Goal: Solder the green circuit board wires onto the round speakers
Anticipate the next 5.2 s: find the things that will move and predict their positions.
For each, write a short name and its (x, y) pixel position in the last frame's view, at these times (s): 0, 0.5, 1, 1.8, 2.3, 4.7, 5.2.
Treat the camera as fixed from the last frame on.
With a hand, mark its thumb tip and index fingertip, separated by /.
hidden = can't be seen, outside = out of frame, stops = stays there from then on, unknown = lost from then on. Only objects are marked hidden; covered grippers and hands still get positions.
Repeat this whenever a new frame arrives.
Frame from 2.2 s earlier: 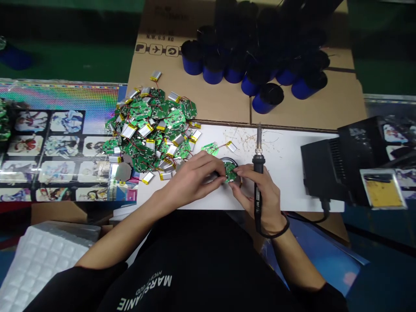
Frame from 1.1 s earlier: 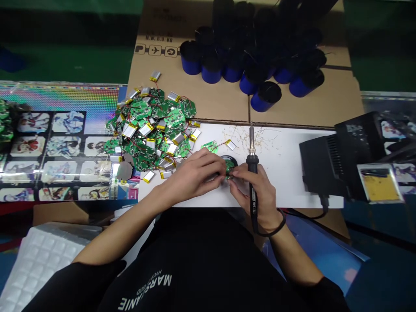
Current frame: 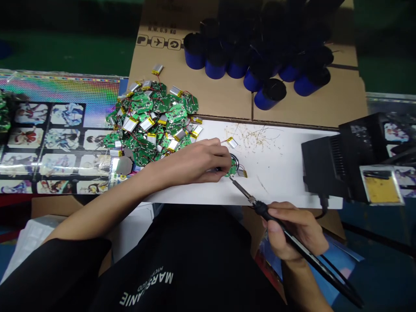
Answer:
black soldering iron: (276, 221) (270, 219) (270, 219) (279, 221) (304, 201) hidden (290, 169)
round blue speaker: (231, 163) (231, 163) (232, 163) (231, 163) (232, 164) hidden (36, 18)
green circuit board with battery: (231, 168) (231, 168) (231, 168) (231, 168) (232, 169) hidden (25, 3)
left hand: (228, 174)/(225, 176) (227, 173)/(225, 177) (228, 174)/(225, 177) (228, 173)/(224, 176) (227, 172)/(224, 176) (119, 15)/outside (199, 59)/(184, 16)
right hand: (266, 217)/(271, 211) (259, 212)/(261, 208) (258, 211)/(260, 207) (272, 215)/(274, 210) (296, 193)/(302, 192) unknown

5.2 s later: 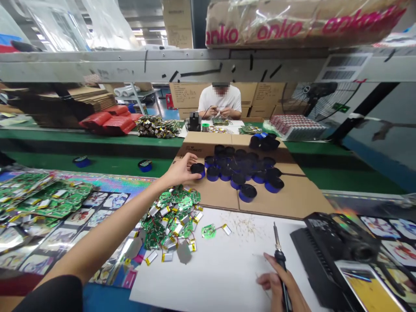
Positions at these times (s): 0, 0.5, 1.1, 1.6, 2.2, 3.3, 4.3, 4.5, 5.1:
black soldering iron: (281, 263) (285, 279) (265, 268) (287, 262) (262, 272) (248, 252) (250, 253) stops
round blue speaker: (198, 171) (229, 262) (227, 262) (227, 262) (224, 247) (219, 249) stops
green circuit board with battery: (209, 231) (211, 230) (215, 229) (255, 251) (238, 257) (223, 255) (221, 257) stops
left hand: (202, 177)/(198, 161) (227, 261)/(230, 235) (222, 239)/(218, 229) (220, 243)/(228, 234) (221, 258)/(223, 260) (222, 255)/(218, 256) (222, 257)/(218, 258) (224, 259)/(221, 256) (223, 257)/(222, 257)
right hand: (273, 271)/(267, 256) (272, 276)/(264, 264) (236, 266)/(245, 252) (251, 267)/(265, 253) (239, 275)/(244, 259) (229, 256)/(232, 248) (227, 255)/(238, 252) stops

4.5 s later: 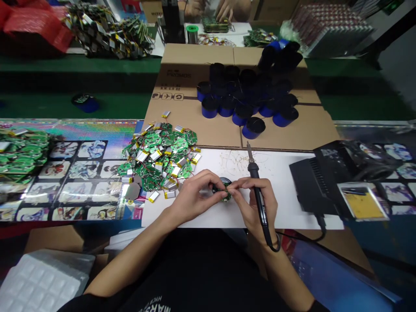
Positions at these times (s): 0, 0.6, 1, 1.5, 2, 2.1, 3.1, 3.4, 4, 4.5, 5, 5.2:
black soldering iron: (257, 186) (257, 188) (258, 188) (254, 186) (253, 187) (252, 187) (253, 187) (248, 191) (291, 208) (277, 216) (268, 214) (267, 214)
left hand: (227, 193)/(225, 191) (227, 192)/(225, 192) (225, 188)/(222, 190) (226, 191)/(225, 192) (226, 189)/(223, 191) (226, 188)/(223, 190) (225, 192)/(225, 191) (221, 193)/(220, 194) stops
right hand: (231, 190)/(244, 188) (231, 191)/(243, 188) (232, 191)/(245, 189) (228, 192)/(239, 186) (227, 192)/(239, 187) (227, 192)/(238, 187) (229, 192)/(235, 185) (229, 196)/(231, 190) (283, 201)/(285, 198) (263, 208)/(262, 205) (257, 212)/(254, 208) (257, 212)/(254, 208)

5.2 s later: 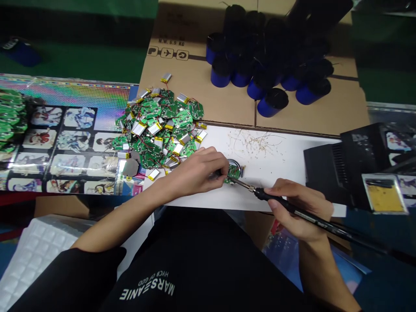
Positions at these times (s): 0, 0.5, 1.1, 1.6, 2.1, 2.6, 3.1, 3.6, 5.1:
black soldering iron: (280, 201) (280, 200) (281, 200) (310, 189) (260, 182) (260, 177) (262, 179) (301, 205) (280, 222)
left hand: (224, 175)/(225, 178) (224, 174)/(224, 179) (224, 175)/(225, 179) (224, 175)/(225, 179) (227, 176)/(226, 178) (230, 174)/(230, 174) (232, 176)/(231, 176) stops
right hand: (267, 198)/(266, 194) (267, 195)/(265, 192) (267, 195)/(266, 192) (315, 201)/(311, 169) (231, 184)/(240, 170) (234, 177)/(240, 169) (238, 181)/(241, 172) (301, 205)/(305, 193) (267, 209)/(268, 209)

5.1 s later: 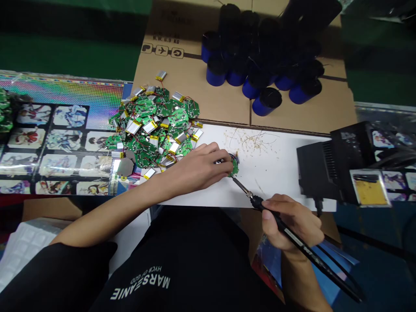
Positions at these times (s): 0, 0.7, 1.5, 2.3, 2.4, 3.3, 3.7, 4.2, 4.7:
black soldering iron: (274, 218) (272, 220) (301, 208) (287, 193) (291, 197) (206, 155) (239, 153) (300, 162) (296, 166)
round blue speaker: (230, 163) (230, 163) (230, 162) (228, 165) (229, 164) (61, 31) (46, 19) stops
green circuit board with battery: (233, 166) (233, 167) (233, 166) (231, 166) (232, 167) (49, 16) (40, 6) stops
round blue speaker: (216, 71) (216, 71) (216, 71) (216, 71) (216, 71) (216, 71) (214, 71) (214, 79) (227, 165)
green circuit board with battery: hidden hidden hidden hidden hidden (186, 151) (210, 143) (249, 147) (243, 154)
left hand: (230, 173)/(228, 172) (231, 173)/(228, 173) (228, 172)/(228, 172) (226, 180)/(226, 174) (228, 183)/(229, 174) (102, 26)/(94, 12) (217, 96)/(220, 68) (216, 93)/(222, 69) (239, 165)/(233, 135)
right hand: (262, 205)/(263, 205) (261, 207)/(259, 209) (292, 201)/(298, 198) (274, 189)/(276, 178) (273, 189)/(269, 182) (193, 158)/(190, 147) (220, 150)/(221, 144) (262, 150)/(280, 144) (256, 161)/(275, 157)

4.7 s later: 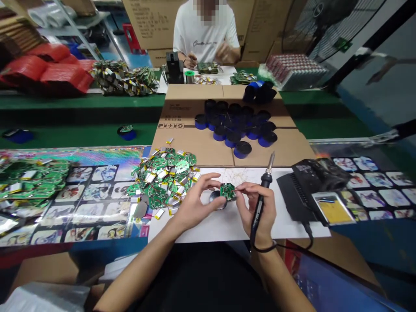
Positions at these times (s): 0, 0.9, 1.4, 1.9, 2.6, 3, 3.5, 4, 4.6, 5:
black soldering iron: (262, 196) (271, 202) (246, 205) (236, 204) (241, 198) (242, 200) (273, 204) (266, 207) (271, 209) (276, 214)
green circuit board with battery: (228, 191) (248, 196) (224, 200) (219, 200) (218, 196) (218, 196) (219, 199) stops
left hand: (226, 199)/(220, 177) (221, 209)/(225, 202) (215, 199)/(211, 201) (218, 196)/(215, 198) (219, 201)/(218, 204) (217, 199)/(215, 203) (212, 196)/(210, 200) (211, 196)/(210, 199) (212, 197)/(212, 200) (215, 199)/(215, 202)
right hand: (238, 195)/(247, 191) (243, 205)/(256, 197) (225, 211)/(229, 198) (218, 207)/(220, 198) (221, 201)/(226, 196) (220, 202)/(227, 198) (272, 202)/(270, 193) (259, 202)/(262, 199) (265, 203)/(268, 201) (265, 209)/(269, 207)

